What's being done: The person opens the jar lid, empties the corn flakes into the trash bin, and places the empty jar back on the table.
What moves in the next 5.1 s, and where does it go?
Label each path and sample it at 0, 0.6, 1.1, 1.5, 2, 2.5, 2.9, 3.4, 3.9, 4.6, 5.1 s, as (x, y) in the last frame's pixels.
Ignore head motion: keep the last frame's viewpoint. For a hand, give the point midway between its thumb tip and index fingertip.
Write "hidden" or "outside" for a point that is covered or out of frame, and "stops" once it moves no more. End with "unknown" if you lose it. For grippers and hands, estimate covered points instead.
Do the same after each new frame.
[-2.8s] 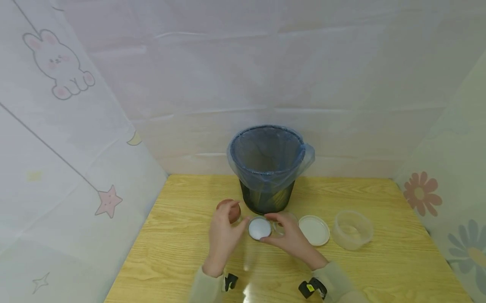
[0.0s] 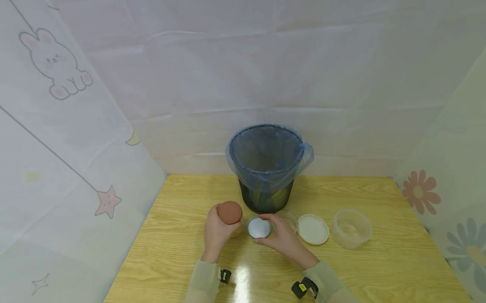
reddish-brown screw lid: (230, 212) (234, 210) (241, 209) (249, 210) (261, 214) (270, 219) (270, 227) (269, 225) (272, 216) (280, 212) (277, 215)
clear corn flakes jar: (235, 228) (238, 229) hidden hidden hidden (275, 231) (278, 239) (278, 237) (281, 232) (284, 226) (283, 229)
left hand: (238, 214) (244, 212) (253, 210) (262, 213) (275, 217) (279, 226) (283, 236) (283, 228) (286, 219) stops
right hand: (262, 229) (262, 228) (260, 228) (260, 227) (263, 225) (269, 228) (270, 239) (268, 237) (274, 225) (282, 219) (278, 224)

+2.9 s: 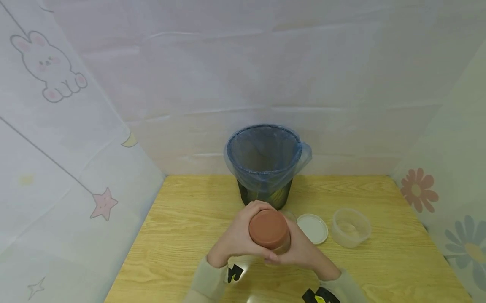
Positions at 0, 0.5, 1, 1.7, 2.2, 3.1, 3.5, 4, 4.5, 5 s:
reddish-brown screw lid: (268, 228) (267, 226) (270, 217) (278, 213) (275, 216) (277, 216) (279, 215) (271, 218) (274, 218) (279, 215)
clear corn flakes jar: (276, 241) (276, 239) (279, 234) (282, 228) (281, 231) (283, 231) (283, 230) (279, 233) (281, 233) (284, 231)
left hand: (281, 237) (282, 229) (284, 220) (280, 219) (282, 221) (282, 220) (278, 221) (284, 219) (283, 220) (279, 221)
right hand: (269, 240) (267, 238) (272, 226) (280, 220) (277, 225) (278, 222) (278, 222) (274, 227) (276, 226) (280, 223)

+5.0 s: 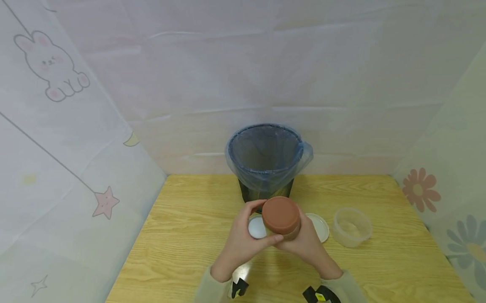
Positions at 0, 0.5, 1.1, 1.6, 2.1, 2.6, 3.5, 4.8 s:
reddish-brown screw lid: (280, 214) (276, 215) (277, 214) (276, 217) (272, 222) (276, 219) (273, 221) (254, 211)
clear corn flakes jar: (285, 230) (282, 231) (284, 230) (283, 233) (281, 235) (284, 234) (282, 236) (289, 217)
left hand: (280, 220) (281, 217) (282, 217) (282, 219) (287, 224) (280, 223) (285, 224) (267, 212)
right hand: (281, 222) (278, 224) (279, 223) (278, 226) (275, 230) (278, 226) (276, 229) (287, 219)

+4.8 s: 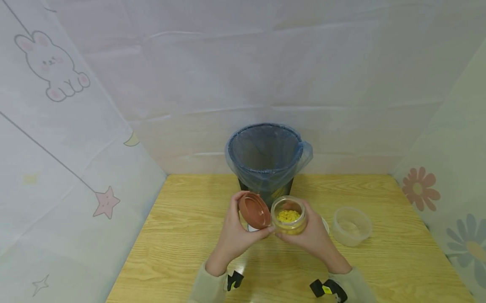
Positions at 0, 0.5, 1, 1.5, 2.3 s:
reddish-brown screw lid: (254, 210) (248, 213) (241, 215) stops
clear corn flakes jar: (289, 216) (296, 207) (307, 186) (314, 159) (306, 142)
left hand: (267, 211) (260, 213) (253, 215) stops
right hand: (287, 218) (294, 210) (310, 188) (316, 159) (309, 141)

